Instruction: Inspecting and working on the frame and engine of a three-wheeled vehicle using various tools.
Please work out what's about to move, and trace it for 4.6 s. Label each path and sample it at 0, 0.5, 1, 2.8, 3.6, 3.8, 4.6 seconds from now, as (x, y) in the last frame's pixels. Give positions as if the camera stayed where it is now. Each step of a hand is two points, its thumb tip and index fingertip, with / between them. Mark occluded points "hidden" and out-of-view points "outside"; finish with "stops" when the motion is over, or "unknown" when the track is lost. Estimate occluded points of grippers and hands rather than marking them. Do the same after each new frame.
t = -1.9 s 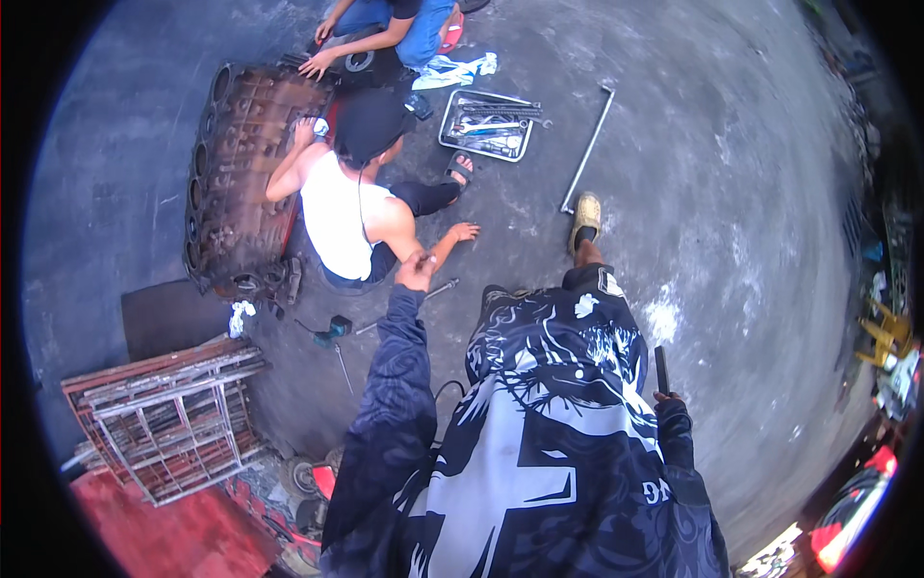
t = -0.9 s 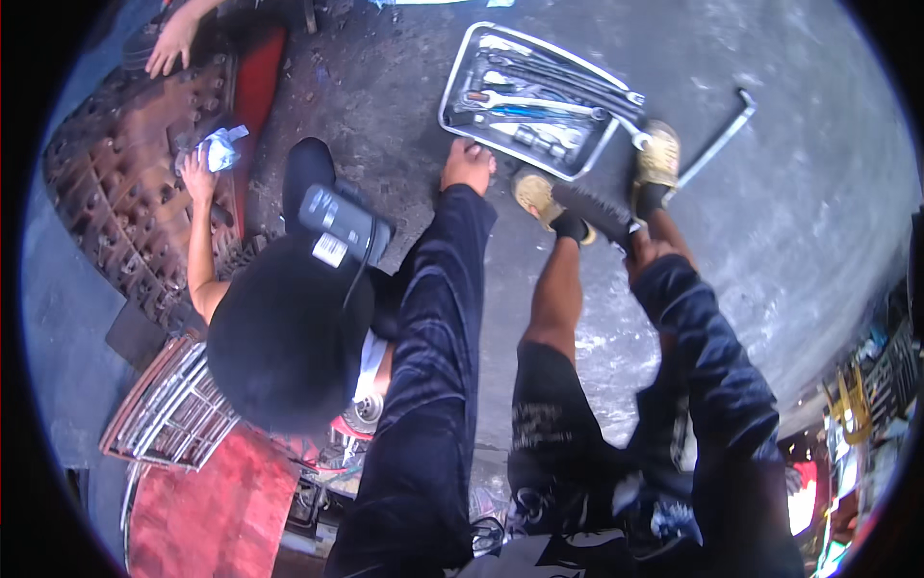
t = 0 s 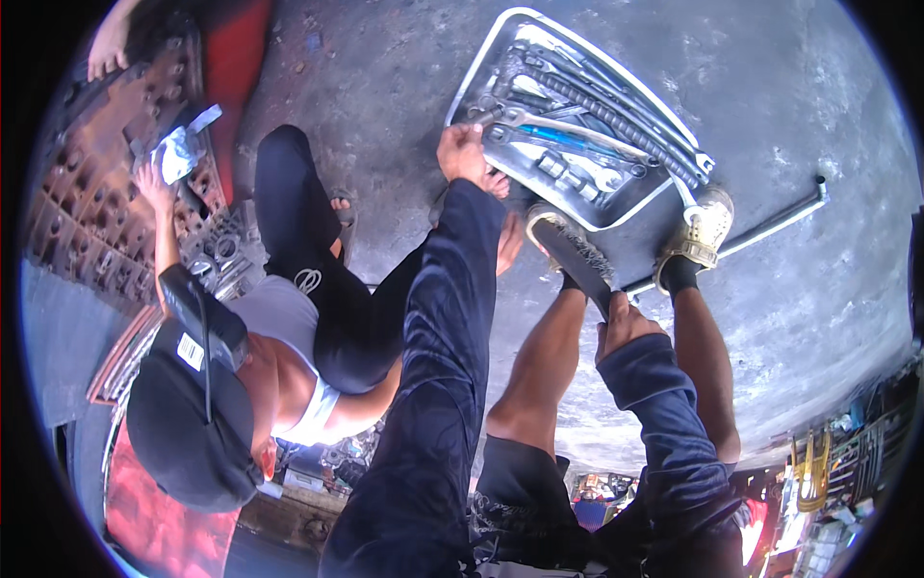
wire brush with dark handle: (577, 264) (574, 274) (741, 281) (778, 472) (530, 436) (458, 443) (432, 437)
small metal socket: (469, 134) (424, 101) hidden hidden hidden hidden hidden
left hand: (480, 128)/(473, 128) (428, 158)/(435, 156) (580, 307)/(575, 300) (661, 501)/(658, 496) (606, 484)/(612, 477) (582, 492)/(587, 487) (529, 492)/(530, 488)
right hand: (606, 328)/(620, 305) (595, 330)/(609, 305) (738, 349)/(763, 318) (776, 487)/(793, 475) (561, 463)/(566, 440) (484, 466)/(482, 447) (446, 453)/(443, 443)

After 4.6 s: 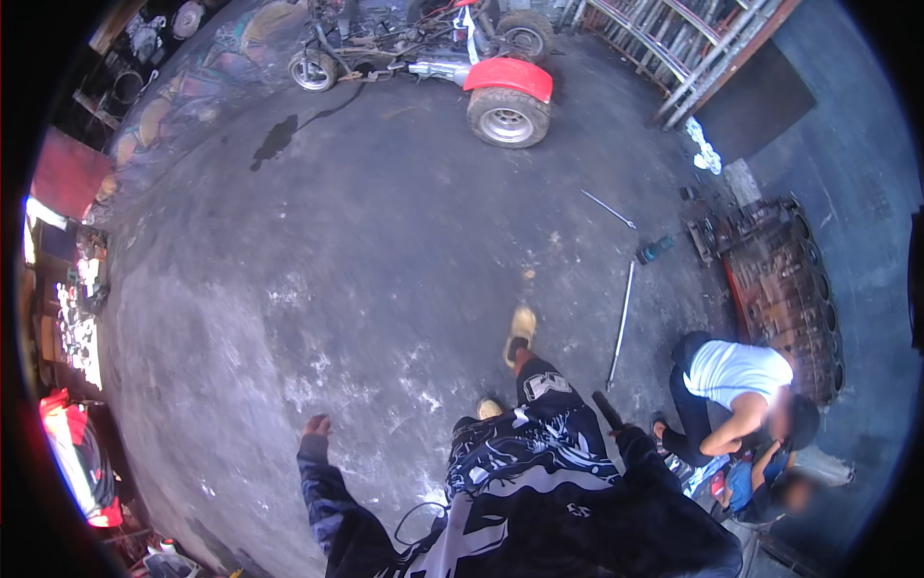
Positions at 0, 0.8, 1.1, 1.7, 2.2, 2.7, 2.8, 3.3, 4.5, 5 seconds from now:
wire brush with dark handle: (608, 412) (575, 172) (530, 192) (520, 175) (489, 67) (448, 34) (440, 28) (403, 3) (293, 2) outside
left hand: (327, 418)/(324, 412) (377, 343)/(378, 347) (355, 228)/(359, 227) (345, 159)/(351, 165) (326, 138)/(328, 142) (322, 126)/(322, 130) (323, 115)/(324, 118) (295, 23)/(287, 28) (302, 4)/(299, 8) (303, 4)/(300, 10)
right hand: (605, 433)/(615, 433) (573, 194)/(587, 194) (527, 203)/(542, 206) (519, 181)/(519, 181) (480, 78)/(490, 79) (451, 103)/(464, 107) (443, 79)/(456, 83) (406, 1)/outside outside outside

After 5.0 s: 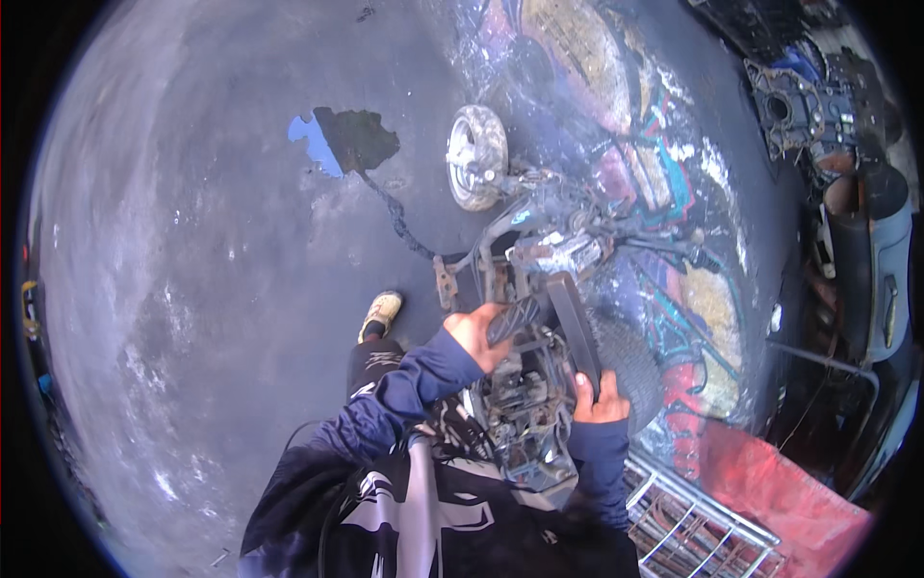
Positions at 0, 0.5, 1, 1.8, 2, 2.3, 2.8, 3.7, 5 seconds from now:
wire brush with dark handle: (575, 329) (550, 252) (551, 266) (582, 256) (674, 375) (557, 465) (463, 406) (373, 108) (501, 200)
three-wheeler handlebar and steering assembly: (599, 243) (604, 236) (595, 232) (600, 232) (614, 240) (625, 249) (623, 280) (624, 225) (620, 222)
left hand: (506, 338)/(498, 306) (507, 338)/(505, 309) (508, 338)/(506, 305) (500, 335)/(495, 303) (505, 340)/(497, 304) (499, 341)/(492, 309) (436, 441)/(440, 426) (370, 146)/(385, 138) (457, 208)/(455, 221)
right hand: (576, 363)/(592, 355) (563, 319)/(578, 312) (569, 333)/(583, 317) (607, 321)/(622, 319) (645, 413)/(636, 421) (530, 489)/(530, 494) (431, 454)/(449, 453) (490, 258)/(585, 283) (481, 293)/(561, 314)

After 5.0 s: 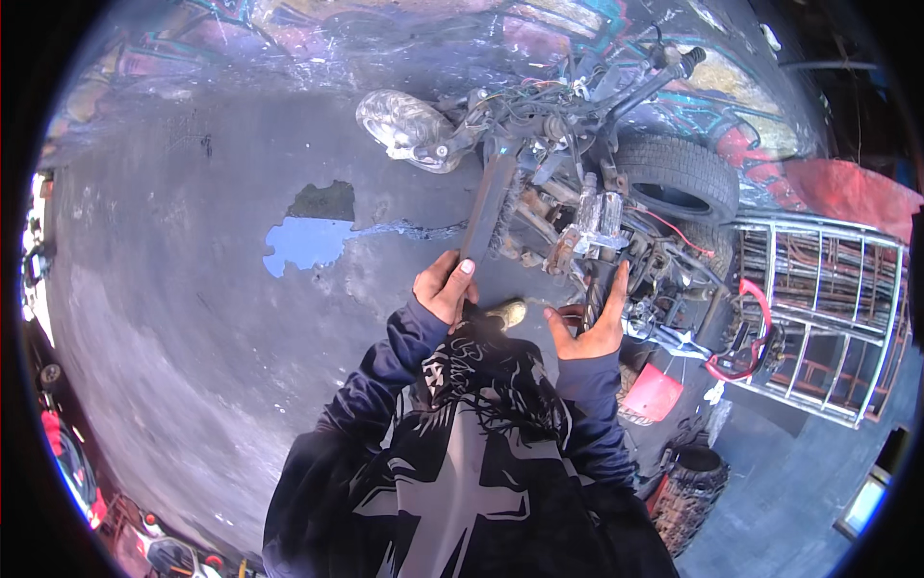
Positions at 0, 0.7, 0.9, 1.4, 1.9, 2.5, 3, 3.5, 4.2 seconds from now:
wire brush with dark handle: (488, 211) (561, 182) (574, 182) (568, 187) (572, 186) (551, 201) (551, 196) (535, 214) (541, 234)
left hand: (466, 263)/(473, 264) (532, 226)/(531, 218) (538, 220)/(534, 216) (538, 224)/(528, 226) (545, 225)/(527, 234) (547, 261)/(531, 271) (545, 239)/(520, 256) (534, 254)/(501, 260) (537, 271)/(503, 287)
right hand: (553, 311)/(625, 264) (556, 314)/(626, 266) (563, 316)/(631, 268) (556, 313)/(626, 266) (555, 313)/(626, 265) (619, 301)/(610, 259) (583, 300)/(585, 265) stops

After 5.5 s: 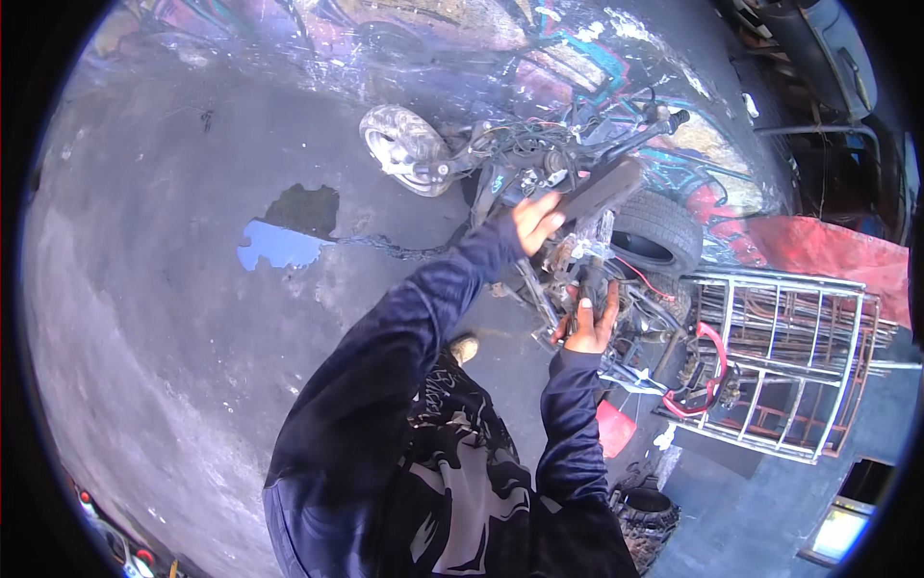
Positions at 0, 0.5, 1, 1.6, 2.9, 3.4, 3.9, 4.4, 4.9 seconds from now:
wire brush with dark handle: (595, 194) (605, 127) (457, 229) (408, 281) (475, 442) (552, 340) (575, 283) (561, 286) (536, 267)
left hand: (557, 221)/(559, 197) (569, 166)/(563, 145) (436, 266)/(434, 253) (409, 290)/(418, 304) (287, 270)/(290, 263) (275, 232)/(279, 232) (282, 234)/(281, 236) (292, 233)/(291, 235) (297, 222)/(299, 222)
right hand: (585, 300)/(614, 283) (585, 298)/(615, 285) (580, 301)/(610, 286) (530, 345)/(525, 341) (447, 441)/(449, 441) (552, 414)/(573, 419) (583, 337)/(608, 341) (563, 334)/(589, 338) (529, 306)/(558, 320)

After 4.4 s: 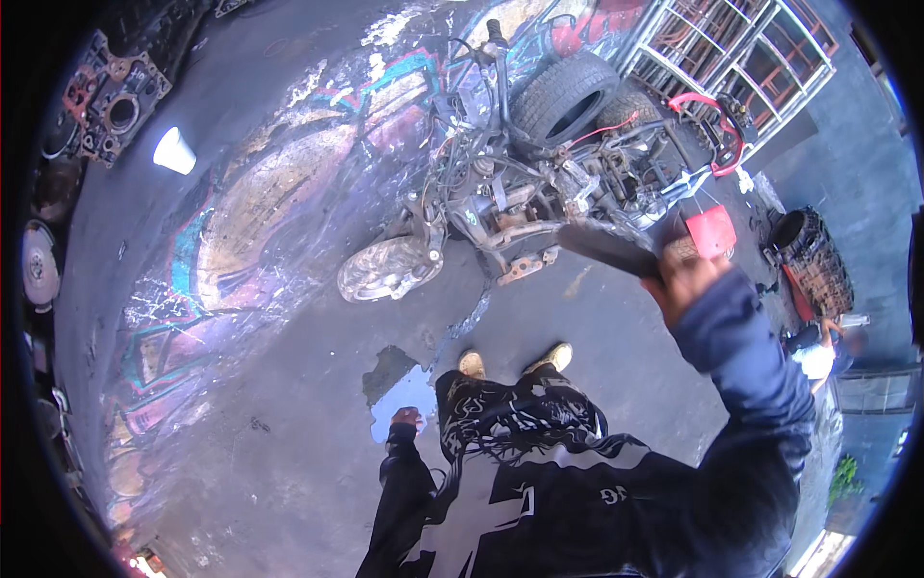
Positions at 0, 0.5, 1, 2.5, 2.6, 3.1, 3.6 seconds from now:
wire brush with dark handle: (612, 250) (585, 255) (650, 260) (647, 141) (649, 169) (582, 143) (587, 126)
left hand: (416, 405)/(416, 406) (408, 396)/(408, 394) (401, 391)/(400, 385) (436, 385)/(440, 386) (438, 381)/(439, 380) (437, 409)/(434, 408) (437, 400)/(434, 401)
right hand: (646, 272)/(659, 254) (610, 279)/(630, 262) (677, 310)/(673, 314) (665, 175)/(663, 156) (665, 197)/(662, 174) (616, 179)/(615, 164) (626, 153)/(624, 137)

